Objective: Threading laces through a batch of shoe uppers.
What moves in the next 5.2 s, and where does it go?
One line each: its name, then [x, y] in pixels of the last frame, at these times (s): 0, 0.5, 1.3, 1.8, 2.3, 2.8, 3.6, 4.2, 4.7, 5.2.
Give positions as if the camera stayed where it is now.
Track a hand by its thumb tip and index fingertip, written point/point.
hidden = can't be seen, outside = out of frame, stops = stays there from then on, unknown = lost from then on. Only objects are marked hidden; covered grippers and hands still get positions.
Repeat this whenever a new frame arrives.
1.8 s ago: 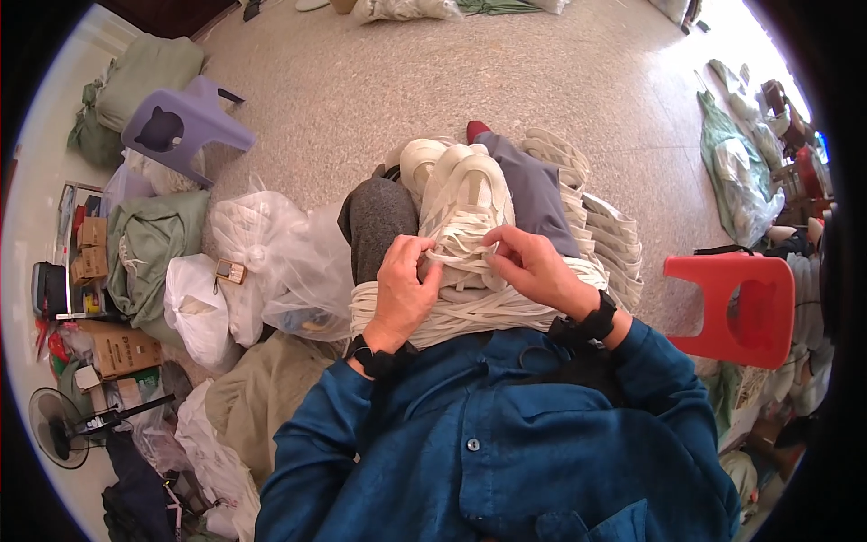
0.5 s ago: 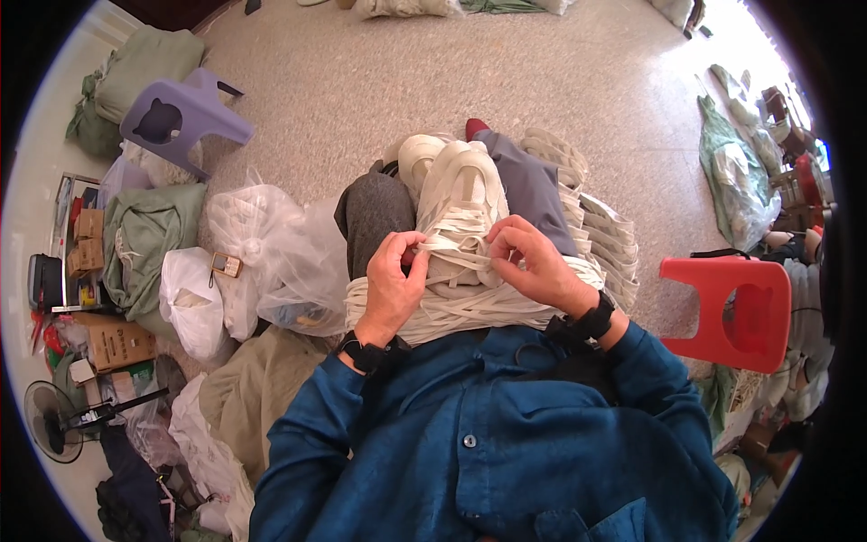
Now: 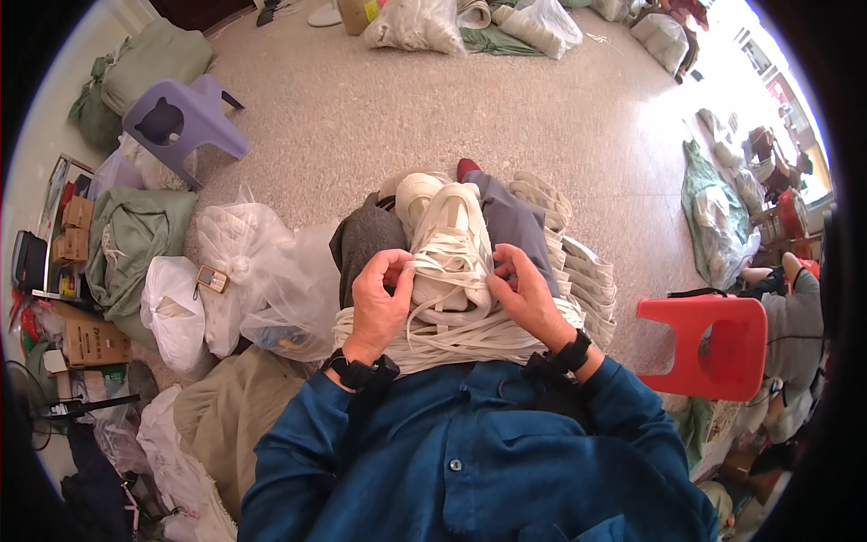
cream shoe upper: [451, 255] [398, 206] [412, 232] [463, 235] [482, 237] [541, 220] [622, 219] [589, 234] [591, 221] [591, 221]
cream shoe upper: [416, 194] [416, 194] [416, 194] [416, 194] [416, 194] [416, 194] [423, 237] [422, 240] [431, 229] [422, 214]
stack of cream shoe uppers: hidden hidden hidden hidden hidden hidden [460, 198] [460, 198] [460, 198] [440, 241]
left hand: [411, 266]/[409, 258] [336, 203]/[335, 198] [340, 236]/[336, 231] [412, 242]/[413, 237] [409, 226]/[416, 218] [491, 208]/[500, 199] [429, 299]/[438, 230] [427, 293]/[436, 232] [428, 281]/[447, 232] [428, 253]/[441, 216]
right hand: [488, 282]/[496, 250] [486, 276]/[483, 259] [510, 238]/[507, 211] [502, 270]/[511, 237] [524, 257]/[508, 250] [584, 225]/[550, 213] [617, 228]/[614, 228] [589, 260]/[587, 254] [574, 236]/[574, 228] [448, 259]/[450, 208]

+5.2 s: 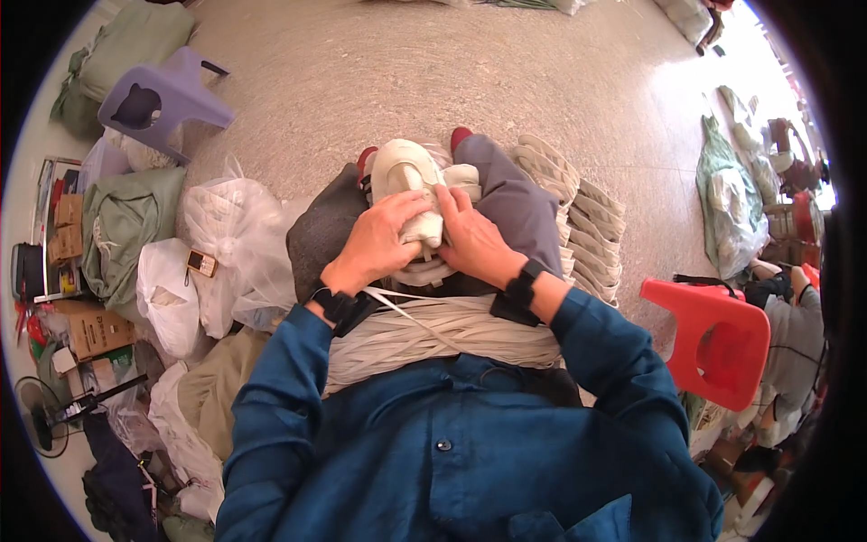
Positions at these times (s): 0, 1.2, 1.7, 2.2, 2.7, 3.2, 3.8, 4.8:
cream shoe upper: [409, 196] [424, 194] [466, 162] [408, 181] [403, 172] [402, 176] [407, 176] [409, 201]
stack of cream shoe uppers: [431, 224] [418, 216] [387, 167] [398, 188] [399, 175] [403, 185] [408, 184] hidden
left hand: [414, 244]/[430, 202] [415, 218]/[426, 200] [398, 197]/[414, 189] [370, 204]/[393, 197] [412, 237]/[395, 186] [380, 225]/[386, 179] [401, 238]/[422, 204] [427, 305]/[434, 295]
right hand: [438, 246]/[440, 190] [448, 186]/[430, 152] [503, 173]/[493, 141] [439, 187]/[445, 163] [432, 203]/[449, 177] [436, 230]/[442, 195] [431, 213]/[449, 204] [478, 288]/[475, 283]

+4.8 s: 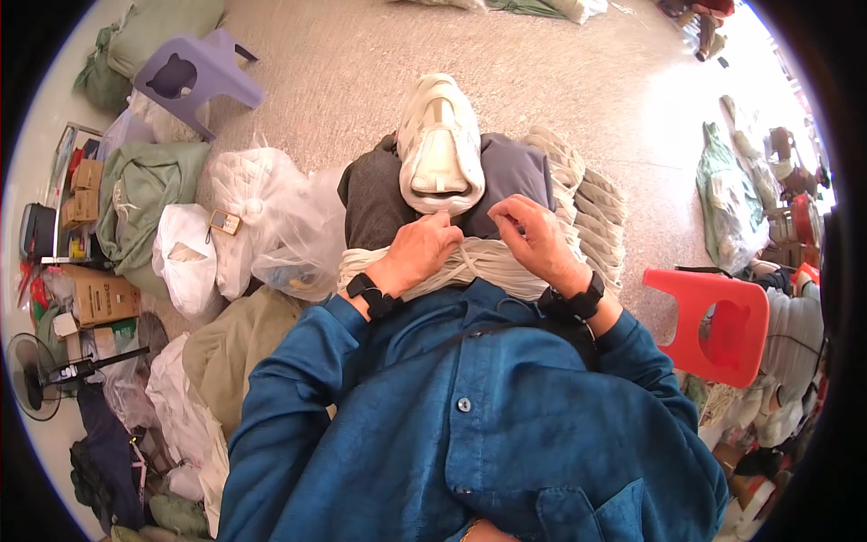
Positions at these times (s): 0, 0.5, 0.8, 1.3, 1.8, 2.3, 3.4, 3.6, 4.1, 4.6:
flat white shoelace: [465, 251] [452, 197] [369, 200] [509, 211] [491, 227] [471, 219] [507, 229] stops
left hand: [451, 245]/[458, 236] [370, 136]/[375, 130] [161, 102]/[160, 101] [327, 214]/[321, 207] [467, 169]/[444, 152] [464, 189]/[455, 170] [476, 187]/[463, 165] [477, 186]/[464, 164] [476, 185]/[471, 177] [461, 165]/[459, 170]
right hand: [501, 219]/[497, 215] [528, 250]/[527, 265] [583, 288]/[575, 304] [708, 165]/[698, 166] [548, 184]/[536, 179] [475, 154]/[474, 154] [481, 148]/[481, 147] [475, 153]/[476, 150] [464, 156]/[478, 155] [469, 164]/[480, 163]

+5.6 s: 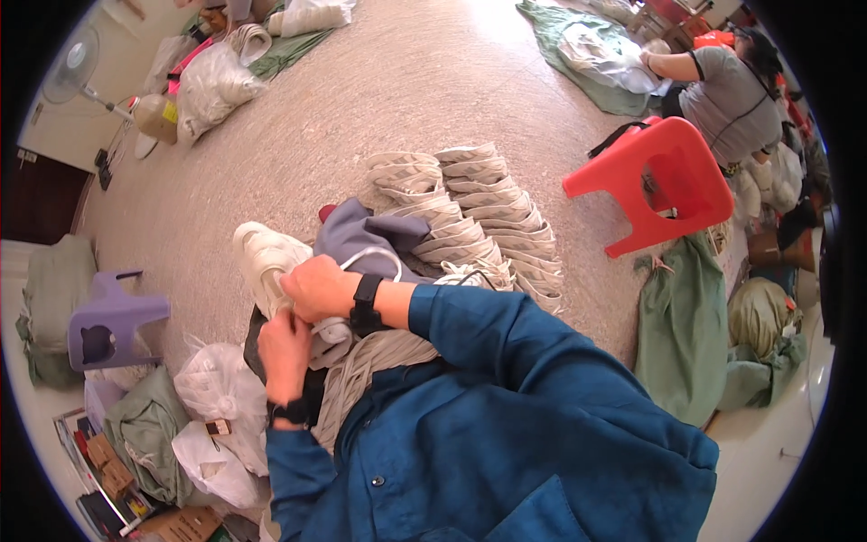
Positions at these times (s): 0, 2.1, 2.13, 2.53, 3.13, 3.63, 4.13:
cream shoe upper: [287, 278] [291, 299] [293, 297] [288, 301] [281, 301] [285, 290] [290, 292]
flat white shoelace: [368, 253] [336, 278] [340, 277] [306, 289] [312, 271] [326, 245] [333, 239]
left hand: [296, 318]/[292, 322] [292, 319]/[298, 320] [294, 319]/[300, 321] [289, 312]/[293, 309] [289, 305]/[291, 298] [315, 295]/[311, 281] [340, 314]/[346, 302]
right hand: [303, 306]/[304, 295] [409, 213]/[414, 216] [418, 207]/[421, 210] [325, 287]/[321, 283] [339, 275]/[341, 270] [331, 287]/[331, 281] [354, 298]/[354, 295]

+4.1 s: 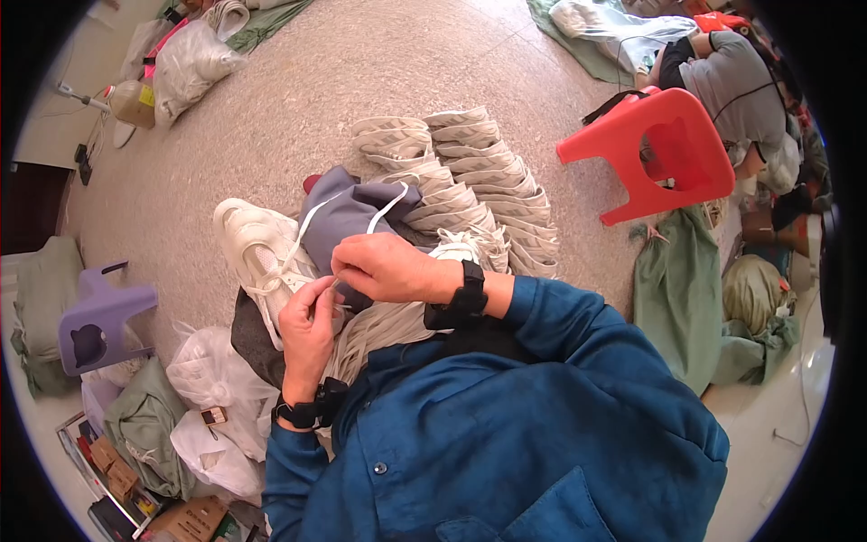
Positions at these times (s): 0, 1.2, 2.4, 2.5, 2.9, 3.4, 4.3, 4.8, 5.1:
cream shoe upper: [275, 271] [272, 277] [271, 281] [272, 280] [269, 281] [264, 284] [265, 283] [262, 290] [238, 330]
flat white shoelace: [318, 210] [304, 227] [306, 226] [306, 226] [307, 225] [304, 227] [305, 226] [296, 233] [279, 309]
left hand: [330, 291]/[335, 278] [278, 290]/[271, 285] [270, 277]/[250, 262] [271, 277]/[252, 262] [275, 277]/[265, 262] [272, 281]/[271, 253] [271, 272]/[266, 246] [271, 262]/[269, 244] [273, 309]/[266, 306]
right hand: [344, 272]/[344, 270] [309, 269]/[313, 265] [295, 266]/[302, 262] [295, 265]/[301, 262] [293, 270]/[301, 264] [295, 275]/[302, 271] [293, 278]/[297, 277] [280, 286]/[281, 280] [205, 299]/[212, 294]

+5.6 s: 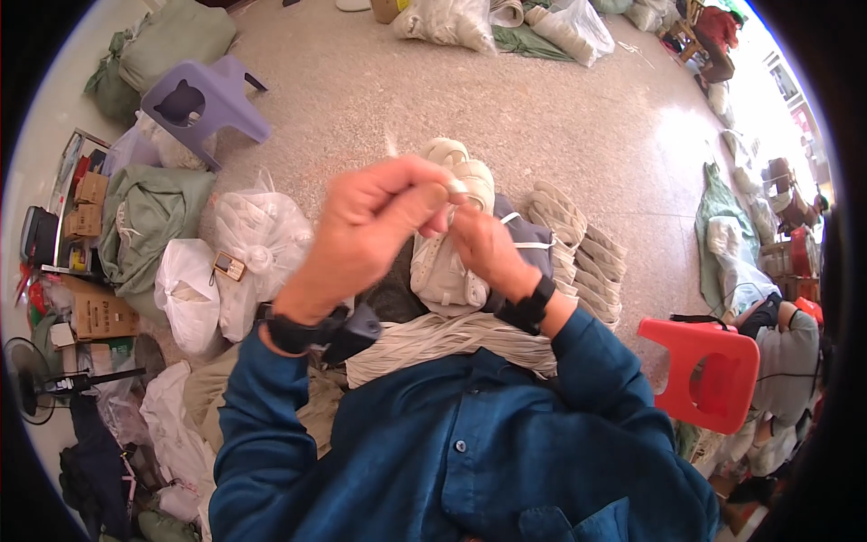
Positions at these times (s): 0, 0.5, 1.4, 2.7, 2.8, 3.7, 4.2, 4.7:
cream shoe upper: [454, 244] [454, 244] [454, 244] [464, 219] [465, 220] [471, 221] [457, 231] [452, 237]
flat white shoelace: [504, 221] [494, 220] [494, 237] [511, 229] [512, 230] [512, 231] [516, 228] [487, 238]
left hand: [435, 191]/[449, 201] [363, 249]/[373, 250] [436, 225]/[436, 223] [429, 242]/[433, 233] [428, 238]/[430, 234] [429, 240]/[428, 235] [437, 236]/[440, 228] [437, 234]/[437, 230]
right hand: [457, 221]/[459, 220] [579, 162]/[564, 157] [561, 258]/[559, 253] [442, 247]/[444, 238] [438, 245]/[440, 239] [435, 245]/[443, 241] [447, 235]/[455, 233] [460, 302]/[462, 309]

